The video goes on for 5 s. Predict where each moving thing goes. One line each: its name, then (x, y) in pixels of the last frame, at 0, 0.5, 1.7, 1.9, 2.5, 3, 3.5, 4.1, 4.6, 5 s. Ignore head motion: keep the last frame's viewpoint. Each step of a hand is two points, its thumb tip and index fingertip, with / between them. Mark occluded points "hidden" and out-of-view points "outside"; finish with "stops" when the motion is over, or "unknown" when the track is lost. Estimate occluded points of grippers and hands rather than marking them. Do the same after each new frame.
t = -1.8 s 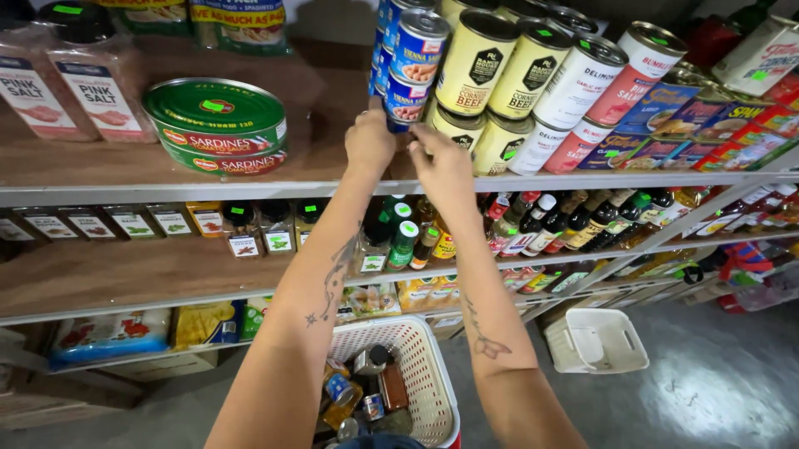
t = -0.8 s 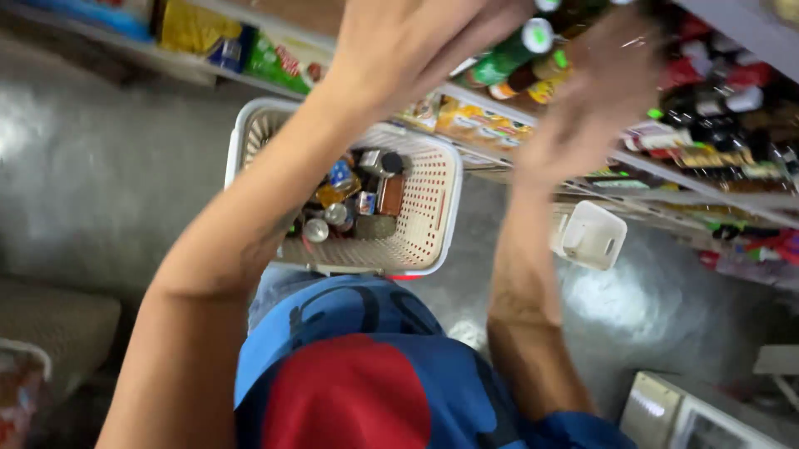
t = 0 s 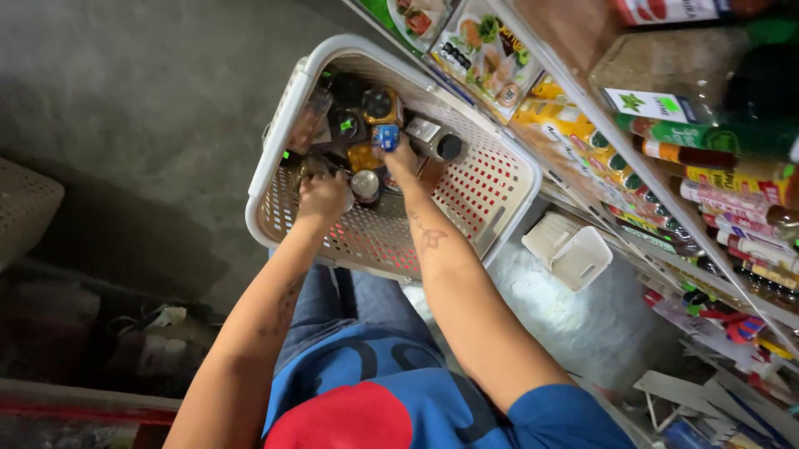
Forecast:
blue Vienna sausage can: (362, 201) (377, 178) outside hidden outside outside outside outside outside outside
blue Vienna sausage can: (387, 137) (393, 181) (512, 196) (553, 201) hidden outside outside outside outside outside
left hand: (341, 189)/(338, 183) (378, 201)/(374, 151) outside unknown
right hand: (374, 150)/(396, 137) (391, 161)/(383, 171) (416, 192)/(443, 146) (518, 229)/(586, 166) unknown

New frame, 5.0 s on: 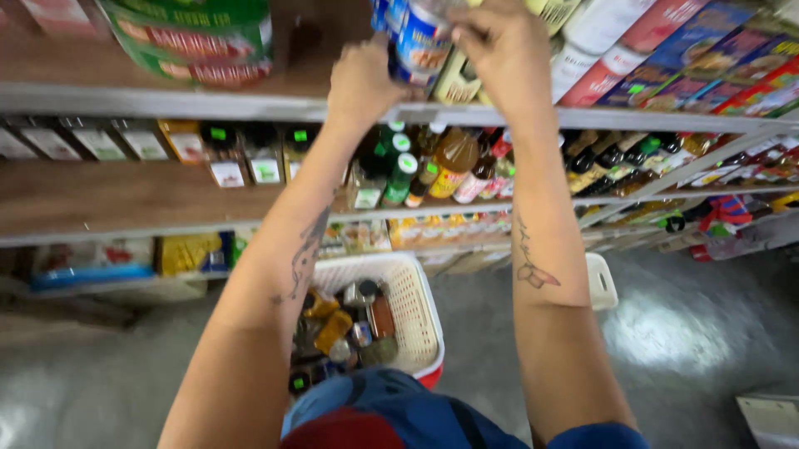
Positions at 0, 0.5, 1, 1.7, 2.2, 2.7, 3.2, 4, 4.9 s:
blue Vienna sausage can: (342, 353) (342, 353) (333, 323) (316, 269) outside outside outside outside hidden
white perforated plastic basket: (352, 328) (352, 328) (342, 302) (345, 320) stops
left hand: (423, 90)/(389, 41) (332, 307)/(319, 298) (360, 360)/(353, 373) (332, 292)/(303, 263) (440, 83)/outside (462, 56)/outside (462, 60)/outside (457, 65)/(410, 10) (385, 117)/(380, 106)
right hand: (460, 30)/(468, 14) (363, 274)/(359, 268) (332, 334)/(334, 311) (323, 273)/(324, 250) (460, 12)/outside outside outside outside (513, 78)/(503, 68)

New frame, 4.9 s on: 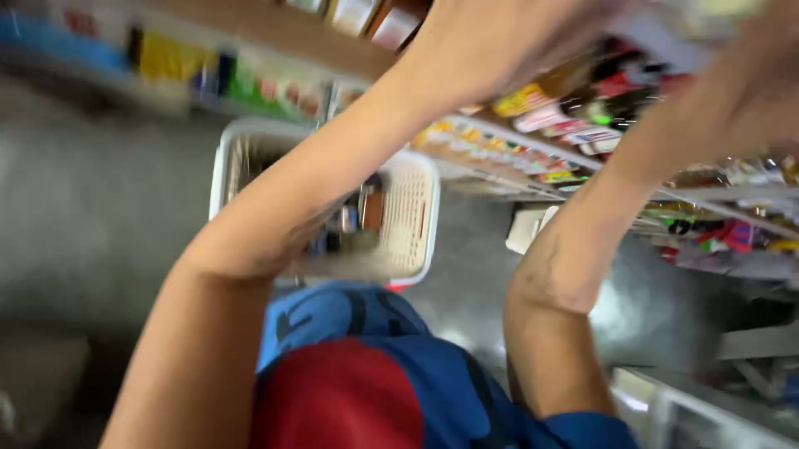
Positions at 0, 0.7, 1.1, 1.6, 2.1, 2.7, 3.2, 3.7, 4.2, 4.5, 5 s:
blue Vienna sausage can: (330, 259) (330, 259) (328, 249) (320, 223) (354, 131) outside outside outside outside outside hidden
white perforated plastic basket: (327, 206) (317, 202) (319, 202) (346, 241) stops
left hand: (570, 25)/(565, 7) (300, 260)/(293, 251) (307, 256)/(304, 245) (318, 246)/(292, 202) (308, 95)/(387, 144) outside outside outside outside outside (397, 114)/(375, 149)
right hand: (769, 36)/(756, 16) (331, 243)/(332, 238) (319, 236)/(326, 223) (303, 235)/(318, 191) (384, 151)/(375, 81) outside outside outside outside outside (483, 189)/(489, 162)

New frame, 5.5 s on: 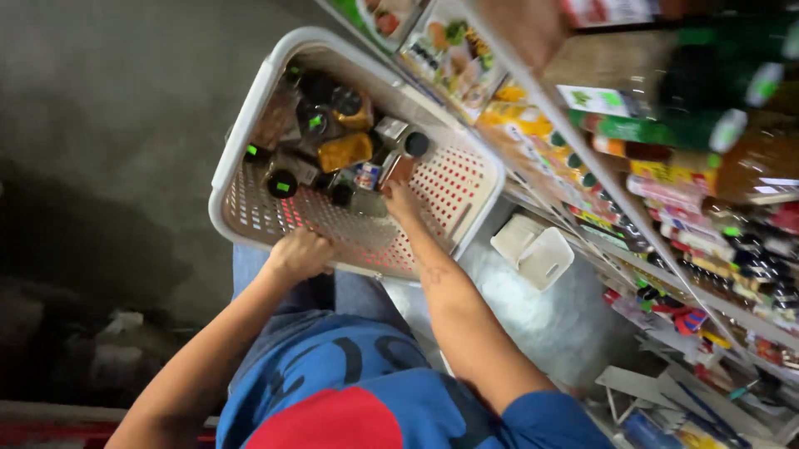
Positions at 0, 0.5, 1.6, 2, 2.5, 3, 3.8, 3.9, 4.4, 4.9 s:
blue Vienna sausage can: (367, 176) (373, 182) outside hidden hidden hidden hidden hidden hidden hidden
white perforated plastic basket: (356, 160) (367, 166) (381, 245) stops
left hand: (327, 271)/(319, 262) (337, 266)/(329, 270) (707, 349)/outside unknown
right hand: (382, 196)/(385, 187) (367, 180)/(381, 169) (703, 327)/(787, 251) unknown

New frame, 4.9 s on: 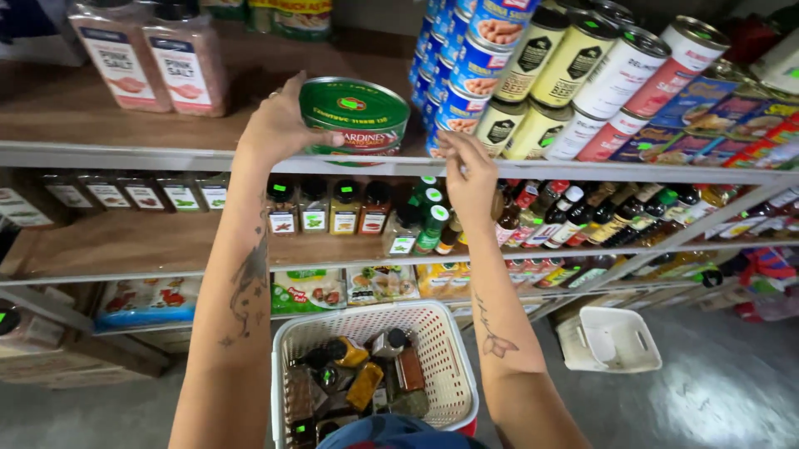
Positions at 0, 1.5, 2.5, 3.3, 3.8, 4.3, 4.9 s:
stack of green oval sardine cans: (353, 118) (378, 118) (413, 120) hidden hidden hidden (378, 126)
left hand: (345, 148)/(302, 70) (360, 156)/(328, 85) unknown
right hand: (455, 153)/(445, 130) (414, 144)/(422, 112) (442, 145)/(452, 116) (449, 173)/(458, 175) unknown

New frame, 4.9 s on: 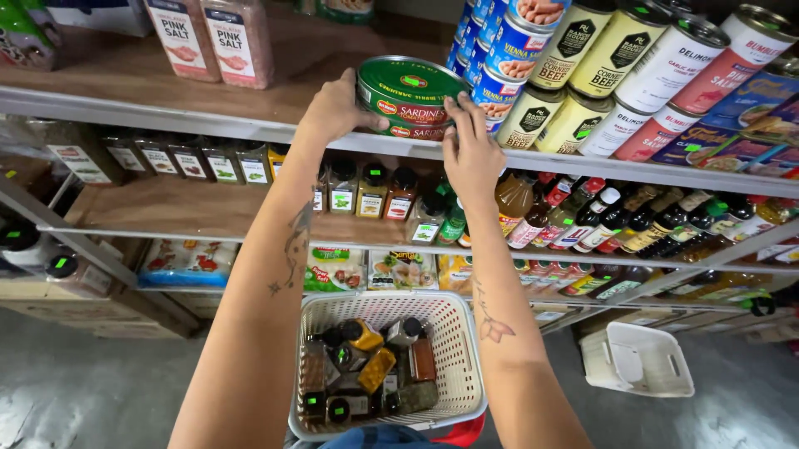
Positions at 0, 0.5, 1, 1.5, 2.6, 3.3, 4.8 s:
pair of pink salt jars: (210, 37) (210, 37) (210, 37) (263, 47) hidden hidden hidden
white perforated plastic basket: (385, 367) (385, 367) (385, 367) (385, 367) (385, 367) (376, 343) (400, 345)
left hand: (385, 128)/(357, 86) (342, 76)/outside outside (232, 41)/(201, 9) unknown
right hand: (452, 129)/(449, 101) (446, 129)/(441, 101) (247, 21)/outside (283, 32)/outside (419, 187)/(424, 188) (415, 384)/(415, 386) (403, 366)/(403, 364)

